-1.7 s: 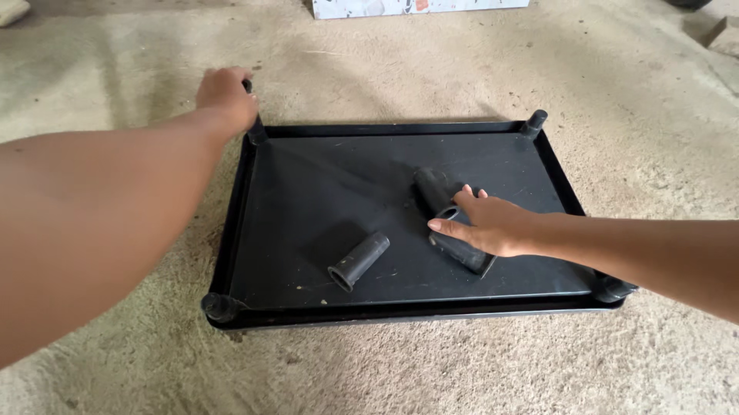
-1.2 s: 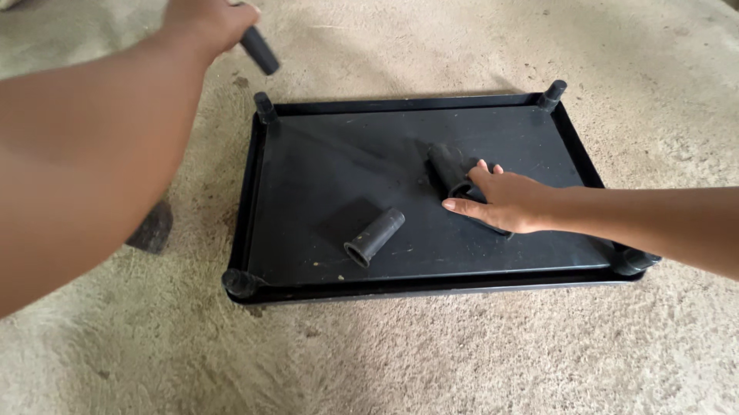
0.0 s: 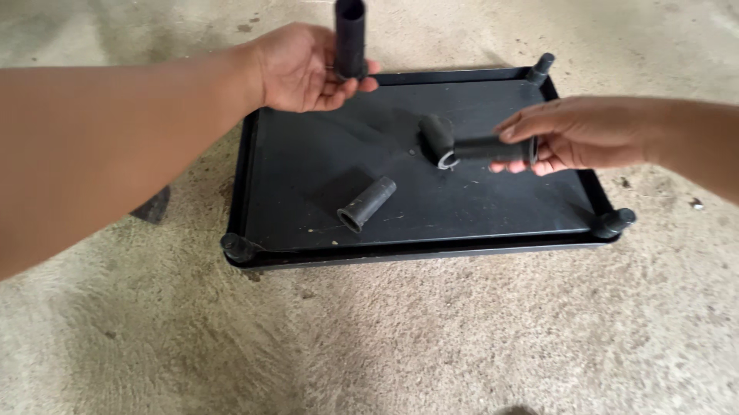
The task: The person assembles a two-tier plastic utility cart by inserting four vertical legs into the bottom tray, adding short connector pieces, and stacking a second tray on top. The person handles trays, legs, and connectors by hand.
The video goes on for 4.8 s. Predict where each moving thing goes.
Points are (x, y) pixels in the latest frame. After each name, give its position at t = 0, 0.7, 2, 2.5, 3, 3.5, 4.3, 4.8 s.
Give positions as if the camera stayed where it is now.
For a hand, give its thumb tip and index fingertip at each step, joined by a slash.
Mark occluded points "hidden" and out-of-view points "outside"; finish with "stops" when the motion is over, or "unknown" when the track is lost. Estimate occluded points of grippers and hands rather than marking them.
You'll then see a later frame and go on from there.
short black plastic foot: (350, 38) (309, 204) (260, 290) (250, 273) (240, 258) (231, 243) stops
short black plastic foot: (497, 149) (637, 234) (597, 261) (607, 262) (596, 270) (629, 200) stops
short black plastic foot: (367, 203) (367, 203) (367, 203) (367, 203) (367, 203) (366, 240) (269, 73) (247, 57)
short black plastic foot: (439, 141) (439, 141) (439, 141) (439, 141) (439, 141) (431, 189) (458, 37) (509, 38)
left hand: (346, 38)/(373, 70) (316, 187)/(307, 192) (252, 296)/(240, 298) (250, 296)/(239, 264) (274, 284)/(248, 249) (374, 258)/(335, 209) (259, 54)/(262, 70) (239, 52)/(236, 67)
right hand: (513, 129)/(499, 142) (648, 247)/(641, 232) (598, 292)/(595, 229) (601, 290)/(603, 234) (599, 302)/(607, 236) (424, 185)/(458, 176) (476, 21)/(469, 48) (517, 23)/(515, 53)

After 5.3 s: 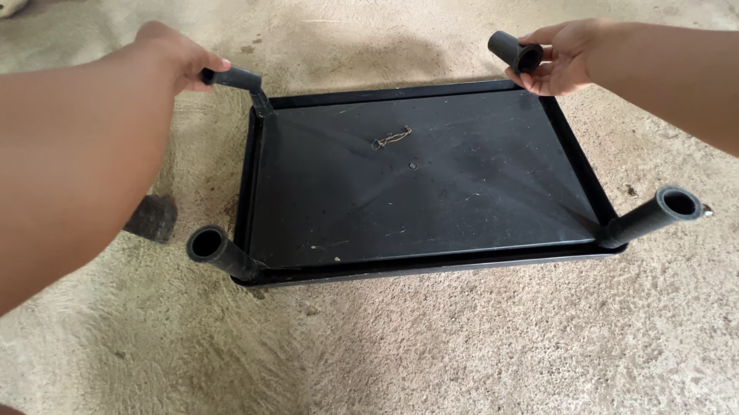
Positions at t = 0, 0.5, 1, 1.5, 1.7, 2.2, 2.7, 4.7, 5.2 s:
black plastic tray: (416, 179) (416, 179) (416, 179) (416, 179) (416, 179) (416, 179) (416, 179) outside (414, 64)
short black plastic foot: (232, 78) (242, 77) (245, 87) (253, 96) (254, 99) (251, 88) (248, 76) (167, 83) (251, 194)
short black plastic foot: (515, 52) (520, 55) (554, 43) (542, 59) (541, 61) (529, 80) (541, 56) (667, 106) (585, 154)
left hand: (224, 63)/(205, 64) (234, 67)/(217, 52) (236, 59)/(227, 58) (239, 78)/(236, 74) (243, 80)/(240, 69) (249, 88)/(237, 42) (258, 59)/(213, 31) unknown
right hand: (524, 39)/(523, 60) (527, 44)/(525, 61) (559, 35)/(569, 35) (546, 59)/(548, 26) (543, 66)/(560, 37) (534, 90)/(553, 30) (571, 30)/(597, 36) (651, 5)/outside (601, 41)/(595, 21)

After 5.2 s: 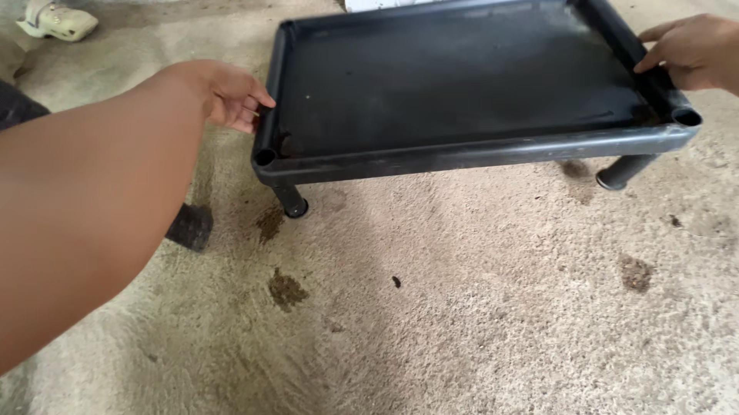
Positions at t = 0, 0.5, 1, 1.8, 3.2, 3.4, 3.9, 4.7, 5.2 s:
black plastic tray: (456, 78) (406, 177) stops
short black plastic foot: (290, 199) (288, 232) hidden hidden hidden hidden hidden hidden hidden
short black plastic foot: (624, 171) (614, 213) hidden hidden hidden hidden hidden hidden hidden
long black plastic tube: hidden hidden hidden hidden hidden hidden hidden (217, 179) (208, 198)
long black plastic tube: hidden hidden hidden hidden hidden hidden hidden (649, 228) (636, 236)
left hand: (273, 102)/(277, 110) (262, 91)/(255, 92) unknown
right hand: (640, 63)/(632, 43) (630, 95)/(647, 69) unknown

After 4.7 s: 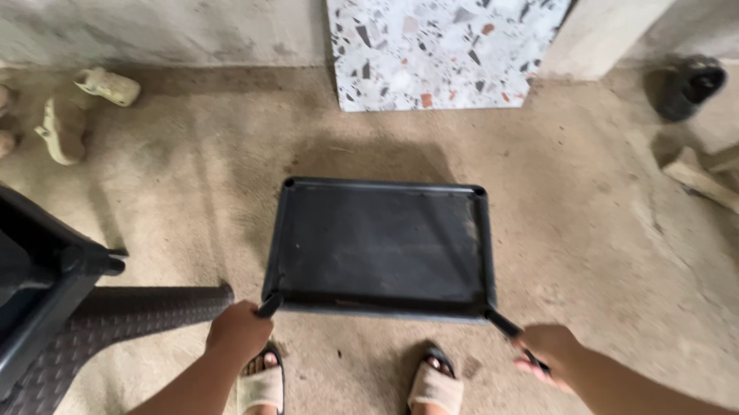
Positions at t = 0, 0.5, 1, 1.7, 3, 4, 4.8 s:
long black plastic tube: (266, 309) (259, 306) (267, 312) (268, 310) (265, 285) (248, 305) (248, 305)
long black plastic tube: (517, 337) (518, 331) (515, 325) (501, 320) (515, 304) hidden hidden
left hand: (266, 323)/(260, 321) (255, 322)/(256, 312) (259, 327)/(263, 318) (261, 305)/(259, 304) (267, 285)/(261, 275) outside outside
right hand: (515, 341)/(519, 343) (517, 339)/(520, 340) (520, 343)/(521, 340) (504, 314)/(505, 309) (523, 300)/(545, 296) outside/(39, 270) outside

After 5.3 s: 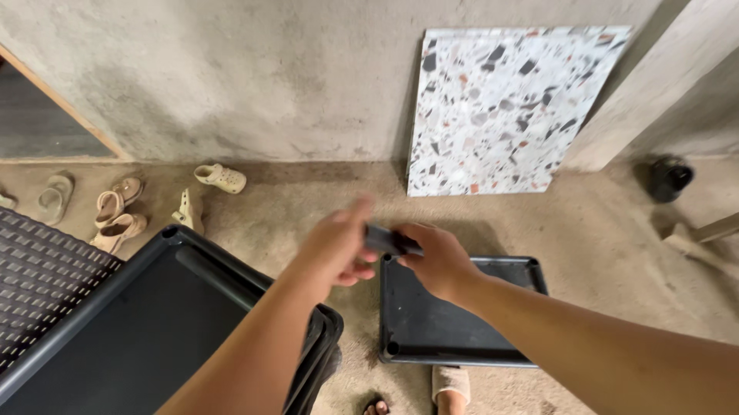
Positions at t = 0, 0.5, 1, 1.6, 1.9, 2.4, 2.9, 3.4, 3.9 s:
long black plastic tube: (387, 241) (393, 251) (391, 254) (395, 258) (389, 246) stops
long black plastic tube: (214, 274) (214, 274) (214, 274) (214, 274) (214, 274) (214, 274) (204, 276) (297, 235) (514, 239)
left hand: (364, 215)/(361, 232) (391, 245)/(384, 245) (389, 254)/(385, 252) (397, 238)/(396, 240) (409, 214)/(389, 195) (239, 279)/(209, 268) (210, 273)/(204, 289) (275, 218)/(270, 229) (512, 250)/(519, 234)
right hand: (398, 259)/(392, 232) (461, 294)/(467, 272) (475, 307)/(475, 295) (472, 309)/(470, 305) (453, 296)/(450, 292) (324, 286)/(325, 279) (235, 312)/(235, 281) (344, 274)/(334, 245) (520, 230)/(510, 247)

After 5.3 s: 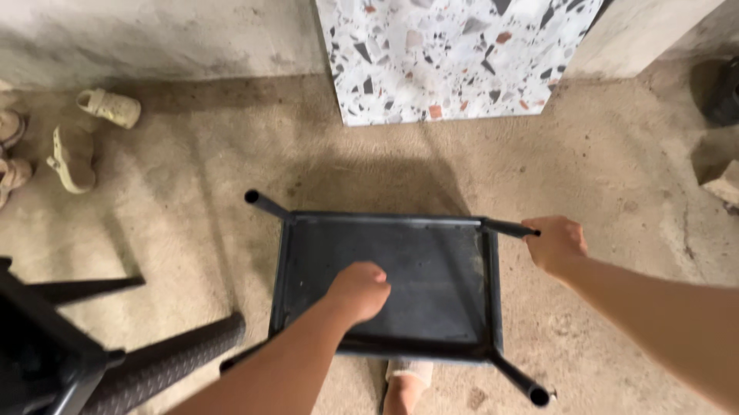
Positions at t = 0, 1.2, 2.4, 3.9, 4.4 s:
long black plastic tube: (510, 228) (504, 225) outside hidden hidden
black plastic tray: outside outside outside (4, 353) outside
left hand: (382, 284)/(378, 287) (351, 301)/(348, 291) outside outside outside
right hand: (528, 237)/(526, 224) (495, 222)/(522, 201) (175, 359)/(325, 157) outside outside

